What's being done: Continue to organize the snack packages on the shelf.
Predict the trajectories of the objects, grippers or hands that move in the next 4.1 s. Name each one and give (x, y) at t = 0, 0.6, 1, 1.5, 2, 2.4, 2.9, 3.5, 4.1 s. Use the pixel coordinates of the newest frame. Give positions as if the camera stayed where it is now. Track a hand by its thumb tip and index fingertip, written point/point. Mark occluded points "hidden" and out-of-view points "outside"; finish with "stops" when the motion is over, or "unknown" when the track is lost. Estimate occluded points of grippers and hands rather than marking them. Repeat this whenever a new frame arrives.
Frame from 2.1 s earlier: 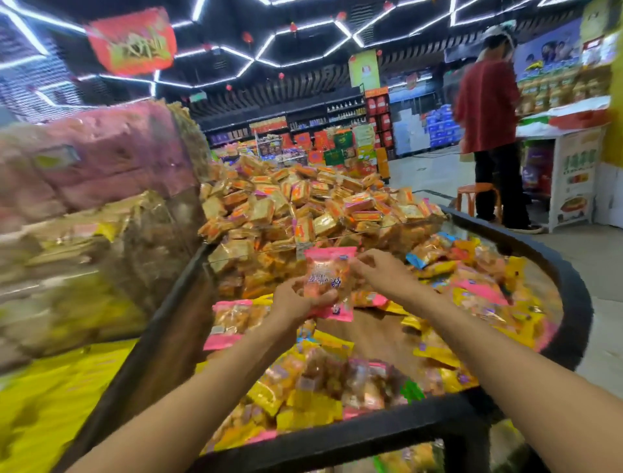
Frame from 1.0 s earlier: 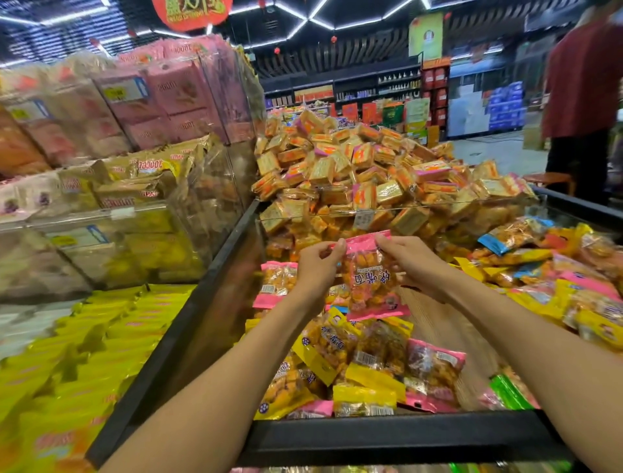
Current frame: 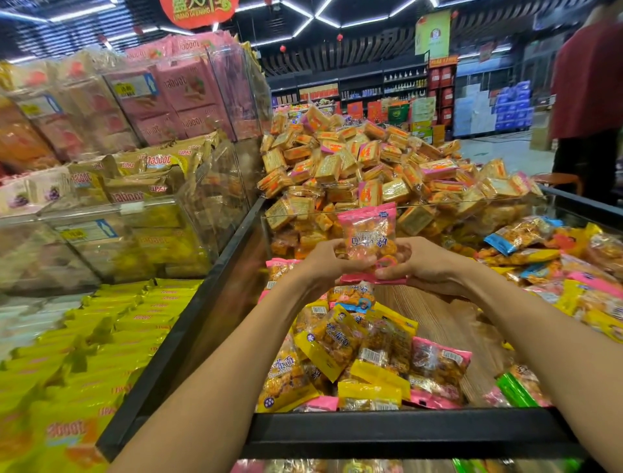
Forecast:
pink-edged snack packet: (368, 242) (376, 238) (354, 229) (361, 234) (363, 243) (318, 252) (323, 279) (345, 284) (345, 284)
left hand: (380, 262)/(357, 253) (363, 275)/(351, 242) (361, 220)/(369, 234) (367, 236)/(371, 237) (366, 250)/(336, 223) (319, 257)/(295, 238) (322, 284)/(307, 280) (357, 233)/(339, 232) (556, 290)/(511, 293)
right hand: (378, 279)/(364, 258) (373, 256)/(368, 240) (366, 230)/(360, 222) (371, 227)/(367, 233) (368, 241)/(370, 238) (402, 251)/(395, 244) (462, 270)/(455, 264) (598, 236)/(588, 235) outside

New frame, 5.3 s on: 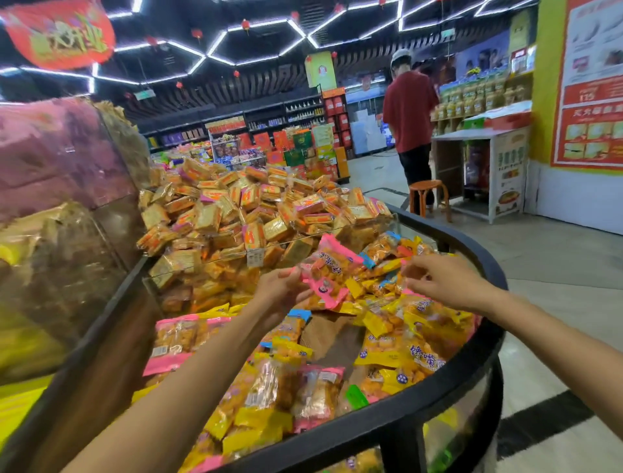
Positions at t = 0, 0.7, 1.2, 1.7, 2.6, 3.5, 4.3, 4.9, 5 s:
pink-edged snack packet: (328, 270) (269, 287) (254, 311) (249, 316) (237, 288) (215, 285) (233, 293) (200, 319) (214, 324)
left hand: (300, 272)/(311, 278) (242, 293)/(250, 303) (230, 290)/(241, 300) (215, 286)/(225, 304) (235, 320)/(223, 293) (216, 272)/(234, 286) (230, 294)/(215, 283) (201, 318)/(186, 313) (213, 325)/(200, 321)
right hand: (401, 281)/(402, 279) (271, 267)/(270, 273) (244, 278)/(240, 296) (249, 273)/(254, 298) (240, 320)/(232, 297) (219, 290)/(221, 275) (239, 276)/(244, 282) (316, 278)/(317, 277) (328, 285)/(330, 282)

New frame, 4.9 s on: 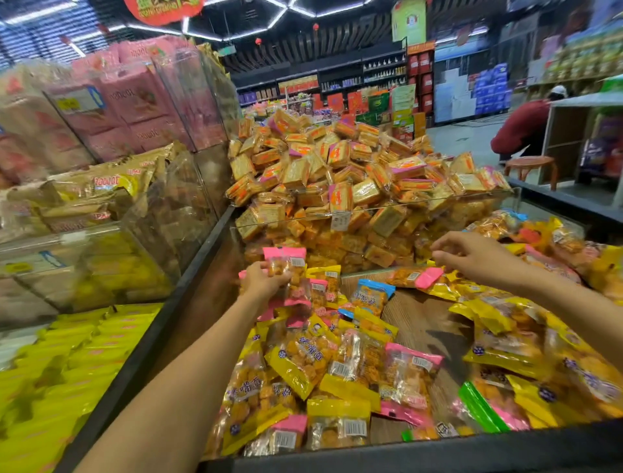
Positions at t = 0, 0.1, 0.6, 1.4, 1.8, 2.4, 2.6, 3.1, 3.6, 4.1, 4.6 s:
pink-edged snack packet: (287, 275) (298, 283) (298, 297) (294, 294) stops
pink-edged snack packet: (414, 278) (414, 278) (414, 278) (414, 278) (415, 280) (414, 260) (366, 284) (323, 296) (317, 293) (299, 287) (309, 261)
left hand: (289, 275)/(275, 267) (298, 283)/(284, 277) (287, 293)/(285, 297) (422, 261)/(407, 275) (427, 292)/(413, 275) (395, 244)/(403, 243) (342, 262)/(353, 267) (305, 266)/(309, 283) (294, 256)/(303, 271) (283, 246)/(291, 255) (311, 297)/(297, 261)
right hand: (430, 252)/(429, 251) (444, 262)/(444, 259) (462, 274)/(459, 274) (611, 294)/(601, 292) (620, 292)/(592, 285) (512, 261)/(507, 259) (400, 261)/(405, 258) (315, 263)/(320, 275) (317, 250)/(319, 267) (302, 312)/(295, 279) (326, 304)/(316, 278)

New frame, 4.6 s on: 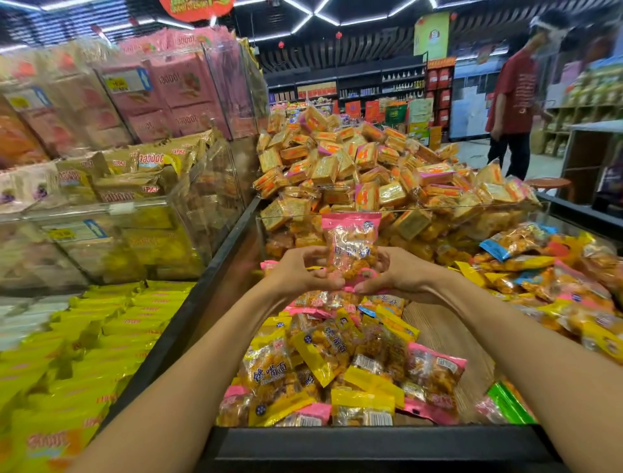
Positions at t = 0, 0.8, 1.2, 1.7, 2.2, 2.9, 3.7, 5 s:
pink-edged snack packet: (350, 249) (348, 237) (328, 248) (341, 257) (317, 339) (324, 356) stops
yellow-edged snack packet: outside outside outside outside outside outside outside (345, 279)
left hand: (346, 286)/(330, 252) (349, 241)/(345, 240) (332, 246)/(332, 253) (343, 260)/(316, 229) (319, 338)/(302, 304) (420, 273)/(404, 270) outside/(595, 325) (324, 238)/(331, 253)
right hand: (359, 295)/(349, 269) (342, 264)/(348, 240) (345, 246)/(350, 233) (341, 258)/(357, 243) (385, 263)/(386, 255) outside outside (352, 313)/(346, 282)

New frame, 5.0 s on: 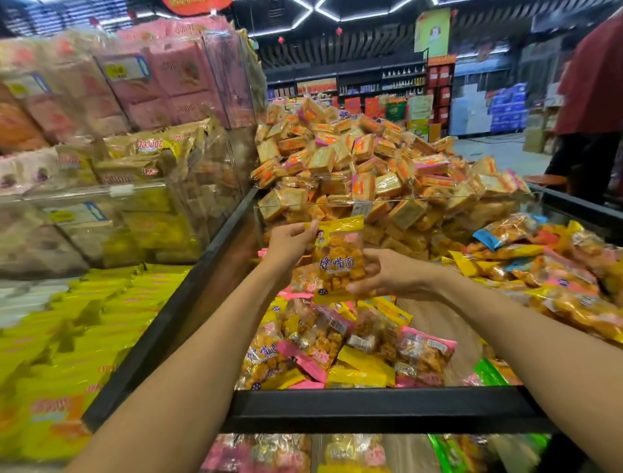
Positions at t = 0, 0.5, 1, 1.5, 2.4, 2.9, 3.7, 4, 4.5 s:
yellow-edged snack packet: (338, 258) (348, 238) (356, 232) (333, 233) (314, 257) (292, 295) (292, 302) stops
yellow-edged snack packet: (567, 312) (567, 312) (567, 312) (567, 312) (567, 312) (567, 312) (567, 312) (567, 312) (536, 266)
left hand: (319, 222)/(325, 236) (354, 269)/(345, 263) (339, 260)/(333, 241) (345, 230)/(343, 246) (321, 258)/(309, 252) (290, 290)/(278, 290) (534, 268)/(512, 283) (583, 295)/(521, 277) (550, 266)/(542, 257)
right hand: (345, 292)/(340, 265) (362, 278)/(350, 255) (356, 248)/(361, 236) (337, 248)/(337, 233) (363, 245)/(362, 249) (432, 253)/(429, 248) outside outside outside

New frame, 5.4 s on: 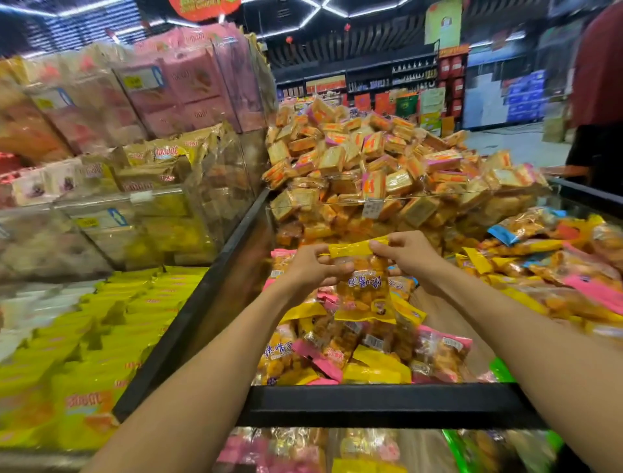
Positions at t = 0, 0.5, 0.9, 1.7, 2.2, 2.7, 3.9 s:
yellow-edged snack packet: (362, 281) (356, 269) (345, 263) (356, 233) (354, 223) (335, 224) (317, 304)
left hand: (353, 267)/(350, 257) (335, 236)/(342, 243) (325, 229)/(328, 235) (347, 273)/(333, 248) (359, 232)/(355, 228) (336, 231)/(335, 240) (311, 303)/(298, 294)
right hand: (369, 242)/(373, 256) (370, 230)/(365, 235) (356, 241)/(356, 243) (359, 270)/(354, 252) (352, 255)/(358, 232) (359, 239)/(348, 226) (443, 246)/(437, 237)

